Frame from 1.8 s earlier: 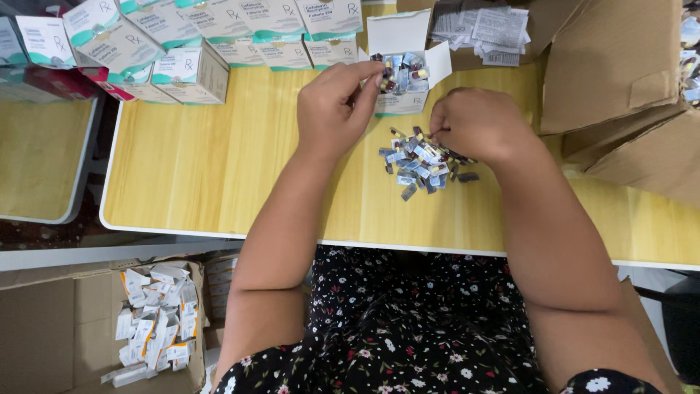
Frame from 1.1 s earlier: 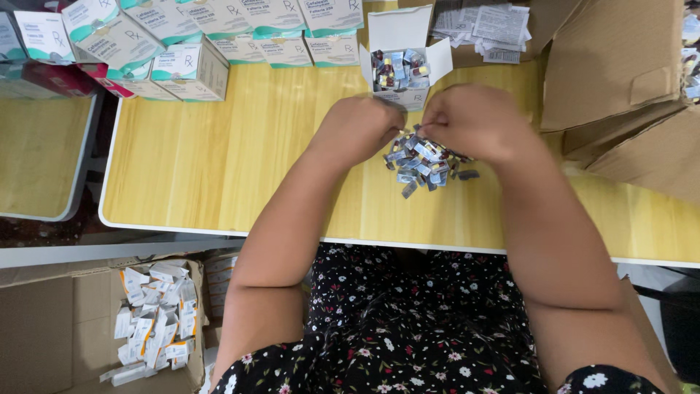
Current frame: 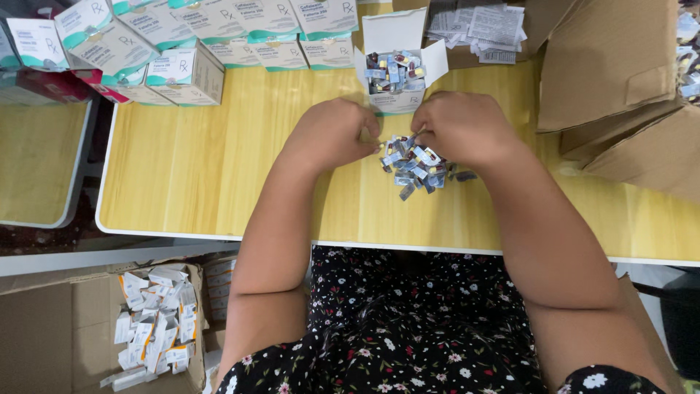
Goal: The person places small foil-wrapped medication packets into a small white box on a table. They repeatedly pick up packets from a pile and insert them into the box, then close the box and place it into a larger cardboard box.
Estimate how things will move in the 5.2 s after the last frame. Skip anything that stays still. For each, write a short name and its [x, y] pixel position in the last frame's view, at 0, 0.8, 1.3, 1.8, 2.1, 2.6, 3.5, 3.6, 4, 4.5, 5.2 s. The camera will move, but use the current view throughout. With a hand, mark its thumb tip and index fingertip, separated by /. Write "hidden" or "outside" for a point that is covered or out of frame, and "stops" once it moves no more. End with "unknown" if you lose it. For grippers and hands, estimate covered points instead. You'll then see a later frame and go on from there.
foil capsule packet: [381, 147] [387, 76] hidden hidden hidden hidden hidden hidden hidden hidden hidden
left hand: [373, 151]/[371, 138] [374, 69]/[362, 42] [393, 109]/[370, 52] [393, 103]/[372, 52] [394, 105]/[373, 51] [392, 106]/[356, 44] [385, 101]/[375, 56] [386, 102]/[369, 55] [384, 108]/[371, 50] [383, 107]/[380, 49] [385, 106]/[397, 52]
right hand: [420, 140]/[418, 133] [456, 50]/[461, 43] [416, 97]/[430, 38] [414, 94]/[438, 31] [411, 94]/[440, 30] [413, 85]/[434, 43] [406, 90]/[431, 57] [409, 84]/[424, 55] [412, 84]/[404, 72] [410, 78]/[405, 71] [404, 94]/[403, 80]

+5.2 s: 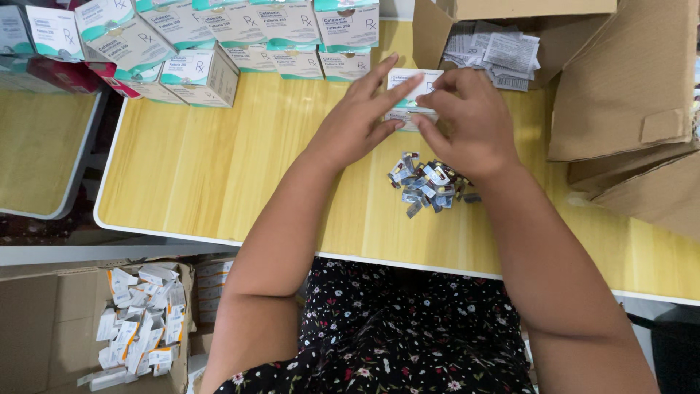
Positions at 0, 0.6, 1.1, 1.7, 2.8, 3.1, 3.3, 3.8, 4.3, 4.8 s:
white and teal medicine box: [413, 98] [413, 99] [411, 99] [266, 77] [286, 48] stops
left hand: [400, 126]/[418, 77] [400, 129]/[424, 92] [403, 127]/[419, 87] [285, 93]/[275, 86] [456, 130]/[459, 125] [606, 310]/[603, 304] [641, 381]/[635, 374] [596, 336]/[592, 332] [590, 344]/[586, 343] [585, 344]/[580, 343]
right hand: [422, 118]/[422, 104] [423, 123]/[429, 104] [432, 105]/[440, 94] [441, 99]/[441, 91] [557, 187]/[576, 183] outside outside [607, 389]/[614, 385] [576, 388]/[599, 391] [581, 370]/[602, 372]

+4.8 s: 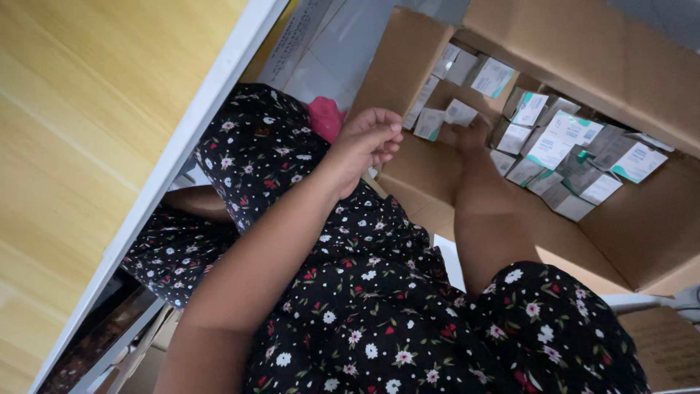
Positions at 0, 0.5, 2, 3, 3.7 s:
left hand: [397, 127]/[397, 124] [400, 132]/[401, 128] outside unknown
right hand: [442, 108]/[462, 85] [431, 118]/[460, 92] outside unknown

